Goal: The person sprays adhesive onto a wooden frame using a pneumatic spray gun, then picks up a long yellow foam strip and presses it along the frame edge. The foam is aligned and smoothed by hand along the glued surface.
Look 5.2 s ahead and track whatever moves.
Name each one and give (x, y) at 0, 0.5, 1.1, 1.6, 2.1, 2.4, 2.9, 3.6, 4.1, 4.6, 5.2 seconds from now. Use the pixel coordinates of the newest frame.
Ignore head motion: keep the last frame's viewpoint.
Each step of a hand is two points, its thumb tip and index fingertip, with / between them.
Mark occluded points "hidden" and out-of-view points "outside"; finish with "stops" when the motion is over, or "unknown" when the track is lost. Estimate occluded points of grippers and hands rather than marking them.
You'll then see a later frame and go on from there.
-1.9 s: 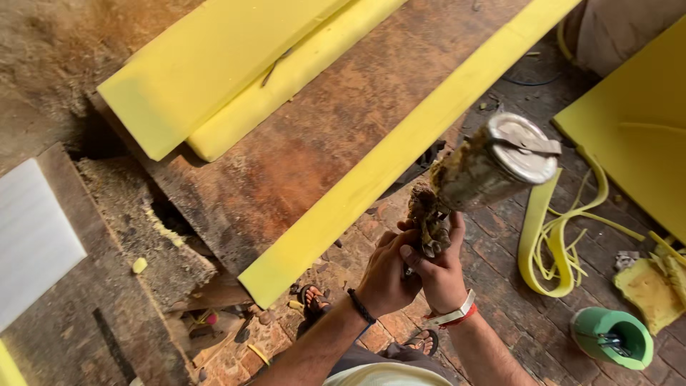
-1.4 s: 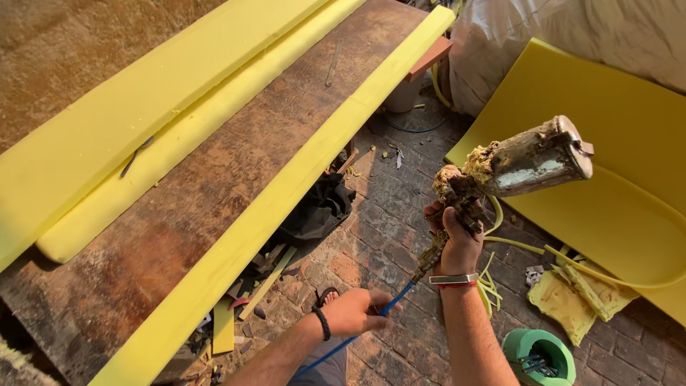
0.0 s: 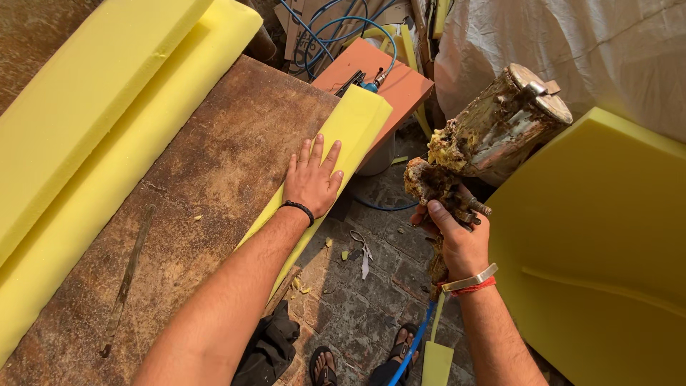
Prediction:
glue-crusted metal spray gun: (472, 155) (477, 148) (486, 147) (446, 182) (440, 194) (417, 220) (421, 232) (404, 253) (389, 281) (353, 329) (329, 351)
long narrow yellow foam strip: (268, 257) (256, 290) (257, 290) (243, 301) (238, 312) (241, 311) (250, 304) (243, 313) (235, 314) (229, 327) (234, 317)
blue air hose: (416, 343) (408, 326) (408, 328) (421, 360) (410, 382) outside outside outside outside outside outside
left hand: (338, 171)/(336, 140) (333, 179)/(332, 148) (333, 177)/(333, 145) (316, 187)/(321, 160) (314, 193)/(321, 167) (311, 185)/(313, 165) (294, 211)/(287, 187) (276, 236)/(280, 211) (267, 256)/(273, 218) (228, 298)/(251, 251) (211, 327)/(221, 295)
right hand: (432, 202)/(433, 194) (439, 189)/(443, 183) (445, 190)/(449, 183) (416, 230)/(419, 213) (405, 246)/(411, 231) (392, 273)/(395, 258) (385, 283)/(392, 272) (366, 313)/(372, 302) (355, 342)/(373, 309) outside/(351, 347) outside/(332, 368)

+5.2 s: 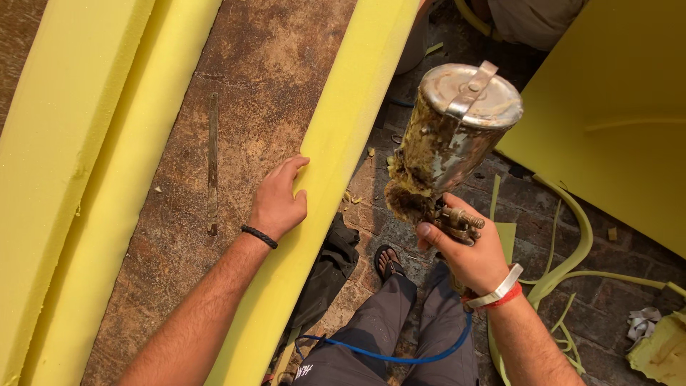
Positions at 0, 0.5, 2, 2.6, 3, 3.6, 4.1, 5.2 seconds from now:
glue-crusted metal spray gun: (434, 169) (413, 195) (404, 261) (385, 305) (387, 326) (362, 371) outside outside
long narrow yellow foam strip: (309, 204) (313, 198) (291, 242) (286, 245) (289, 251) (280, 270) (276, 285) (257, 327)
blue air hose: (391, 359) (394, 385) outside outside outside outside outside outside
left hand: (302, 192)/(303, 162) (296, 207)/(288, 190) (272, 264)/(274, 243) (264, 294)/(256, 277) (254, 318)/(256, 293) (240, 354)/(247, 326) (237, 366)/(234, 347) outside/(218, 376)
right hand: (426, 223)/(437, 190) (402, 257)/(413, 223) (390, 321)/(400, 288) (368, 368)/(376, 334) (362, 383)/(368, 353) outside/(355, 385) outside outside

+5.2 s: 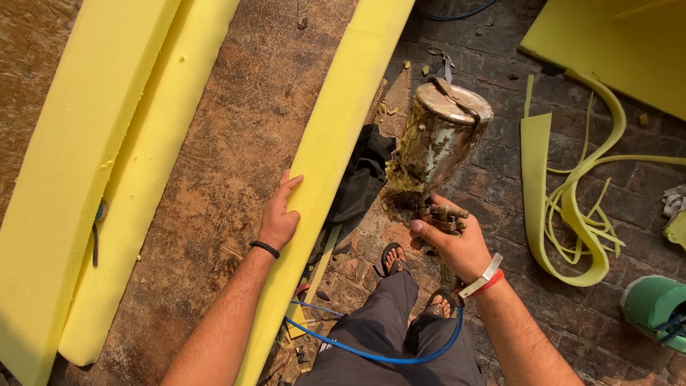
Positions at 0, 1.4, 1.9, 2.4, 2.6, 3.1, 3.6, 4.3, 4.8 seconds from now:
glue-crusted metal spray gun: (427, 169) (393, 238) (384, 256) (375, 296) (389, 293) (399, 315) (372, 353) (347, 379) outside
long narrow yellow foam strip: (338, 123) (306, 178) (303, 198) (297, 218) (298, 225) (290, 248) (283, 264) (275, 275) (272, 290)
blue air hose: (381, 358) outside outside outside outside outside outside outside outside
left hand: (293, 210)/(299, 175) (272, 241)/(273, 218) (275, 264)/(256, 242) (259, 295)/(257, 272) (261, 301)/(254, 281) (246, 350)/(253, 326) (232, 373)/(235, 349) (236, 362)/(238, 336) (236, 364)/(234, 351)
right hand: (417, 222)/(430, 190) (387, 291)/(393, 258) (377, 315)/(388, 277) (367, 352)/(372, 314) (369, 349)/(377, 315) (366, 361)/(376, 333) outside/(361, 367) outside outside

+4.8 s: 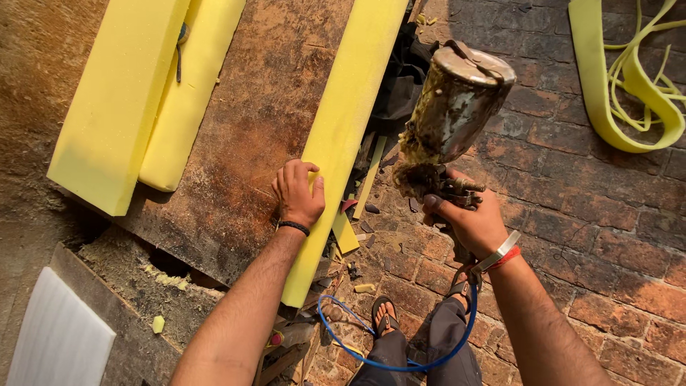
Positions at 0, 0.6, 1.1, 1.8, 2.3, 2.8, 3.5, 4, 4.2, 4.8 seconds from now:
glue-crusted metal spray gun: (442, 137) (435, 153) (428, 200) (420, 222) (410, 250) (386, 268) (386, 271) (496, 266) (537, 302) (358, 274)
long narrow yellow foam strip: (354, 86) (341, 107) (341, 127) (331, 143) (327, 160) (322, 179) (318, 183) (328, 113) (332, 89) (315, 152)
blue air hose: (391, 368) outside outside outside outside outside outside outside outside outside
left hand: (317, 180)/(314, 170) (304, 222)/(305, 200) (290, 238)/(305, 214) (294, 242)/(297, 216) (290, 252)/(295, 222) (290, 254)/(297, 223) (280, 259)/(294, 221) (292, 254)/(295, 219) (292, 263)/(294, 231) (249, 285)/(251, 265)
right hand: (427, 197)/(429, 173) (420, 213)/(423, 193) (407, 253)/(412, 239) (401, 283)/(406, 250) (390, 314)/(403, 275) (373, 325)/(379, 294) (375, 329)/(383, 292) (446, 321)/(461, 285) (470, 356)/(497, 313) (336, 347)/(350, 313)

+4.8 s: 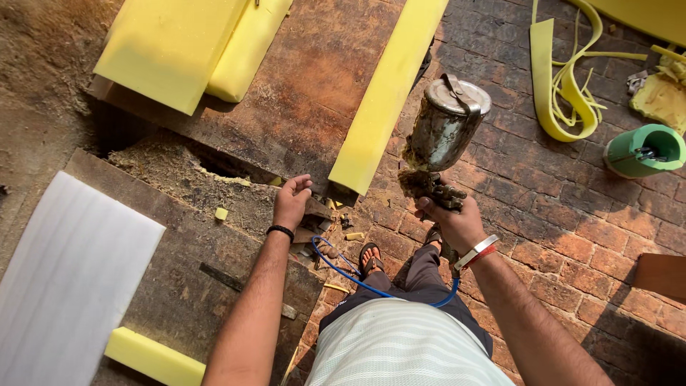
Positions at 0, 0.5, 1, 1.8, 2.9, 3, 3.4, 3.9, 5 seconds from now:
glue-crusted metal spray gun: (437, 152) (545, 178) outside hidden outside outside outside outside outside
blue air hose: (370, 287) (387, 304) outside outside outside outside outside outside outside
left hand: (310, 188)/(311, 174) (356, 197)/(360, 186) (548, 353)/(527, 355) outside outside outside outside outside outside
right hand: (420, 199)/(419, 187) (498, 218)/(506, 199) outside outside outside outside outside outside outside

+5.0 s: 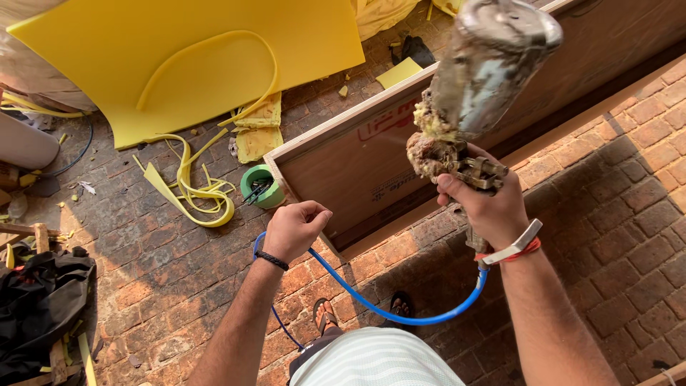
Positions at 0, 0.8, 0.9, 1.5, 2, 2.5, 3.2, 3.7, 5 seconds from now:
glue-crusted metal spray gun: (466, 118) (534, 72) (539, 63) (358, 72) (459, 44) outside outside outside outside
blue air hose: (381, 312) (441, 281) (446, 277) (422, 264) (458, 246) (544, 224) (553, 211) (589, 194) (681, 129)
left hand: (327, 213)/(324, 216) (372, 190)/(372, 189) (377, 186)/(378, 185) (347, 192)/(347, 190) (383, 177)/(382, 183) (446, 154)/(442, 161) (466, 144)/(462, 147) (486, 139)/(482, 143) (571, 108)/(546, 108)
right hand: (440, 176)/(445, 146) (510, 136)/(514, 114) (516, 127)/(516, 109) (382, 120)/(365, 104) (466, 91)/(458, 73) (553, 56)/(539, 45) (601, 43)/(597, 32) (650, 15)/(648, 1) outside

